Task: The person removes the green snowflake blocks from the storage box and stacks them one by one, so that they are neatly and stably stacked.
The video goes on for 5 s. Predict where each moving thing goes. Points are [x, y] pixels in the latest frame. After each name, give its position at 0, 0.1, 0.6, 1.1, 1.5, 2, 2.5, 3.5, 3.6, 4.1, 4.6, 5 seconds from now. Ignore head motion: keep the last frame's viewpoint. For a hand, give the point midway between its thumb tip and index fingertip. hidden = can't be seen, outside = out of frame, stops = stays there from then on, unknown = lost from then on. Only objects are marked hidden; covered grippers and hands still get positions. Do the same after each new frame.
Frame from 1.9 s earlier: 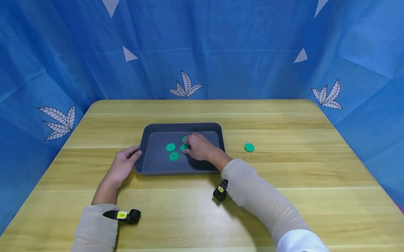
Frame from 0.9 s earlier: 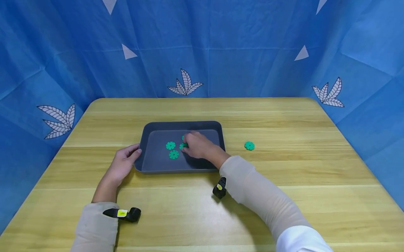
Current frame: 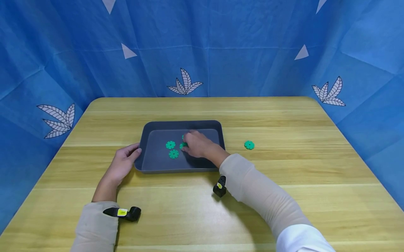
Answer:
green snowflake block: [183, 146] [183, 146] [183, 145] [183, 145] [183, 145] [187, 143] [196, 139] [223, 123] [227, 123] [244, 133] [249, 140] [249, 142]
right hand: [187, 149] [187, 149] [187, 148] [187, 148] [187, 148] [192, 146] [201, 141] [226, 126] [230, 126] [246, 135] [252, 143] [253, 145]

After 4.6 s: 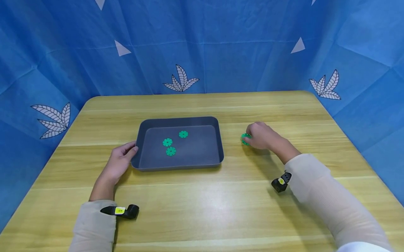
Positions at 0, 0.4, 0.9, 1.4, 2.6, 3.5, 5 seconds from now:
right hand: [249, 139] [249, 141] [249, 141] [248, 139] [207, 127] [185, 132] [187, 136]

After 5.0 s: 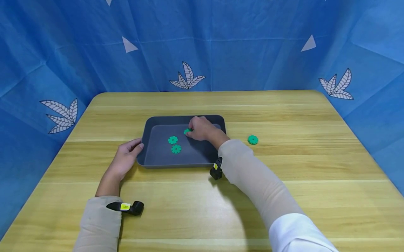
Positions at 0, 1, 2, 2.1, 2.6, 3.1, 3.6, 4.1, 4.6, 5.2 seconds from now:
green snowflake block: [187, 132] [189, 131] [202, 127] [205, 126] [213, 122] [227, 120] [243, 124] [250, 131] [252, 136] [253, 138]
right hand: [192, 134] [194, 134] [207, 130] [210, 128] [216, 126] [230, 124] [244, 126] [254, 133] [257, 137] [257, 140]

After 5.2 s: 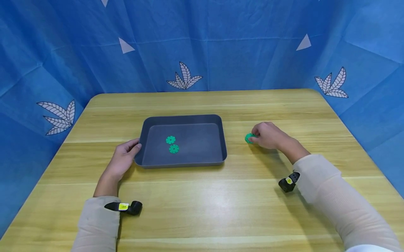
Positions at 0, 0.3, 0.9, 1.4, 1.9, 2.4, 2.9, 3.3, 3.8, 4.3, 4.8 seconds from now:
right hand: [254, 139] [255, 139] [254, 138] [251, 132] [235, 128] [223, 129] [210, 130] [199, 137] [184, 144] [177, 149] [177, 149]

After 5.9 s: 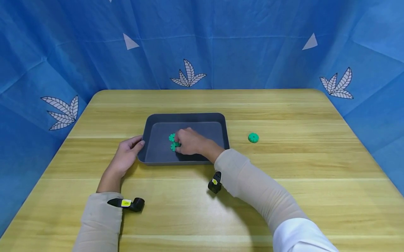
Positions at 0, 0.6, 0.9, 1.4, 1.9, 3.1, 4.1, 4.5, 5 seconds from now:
green snowflake block: [175, 146] [178, 145] [183, 143] [193, 138] [206, 131] [241, 128] [253, 135] stops
right hand: [180, 147] [184, 145] [189, 143] [196, 139] [208, 132] [243, 127] [254, 135] stops

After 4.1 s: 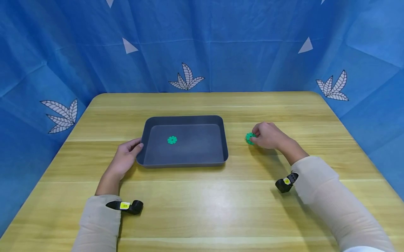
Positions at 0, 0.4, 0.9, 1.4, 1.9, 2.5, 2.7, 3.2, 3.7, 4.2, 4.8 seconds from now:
right hand: [252, 137] [253, 138] [253, 138] [253, 138] [253, 135] [240, 126] [234, 126] [222, 125] [206, 128] [198, 135] [185, 138]

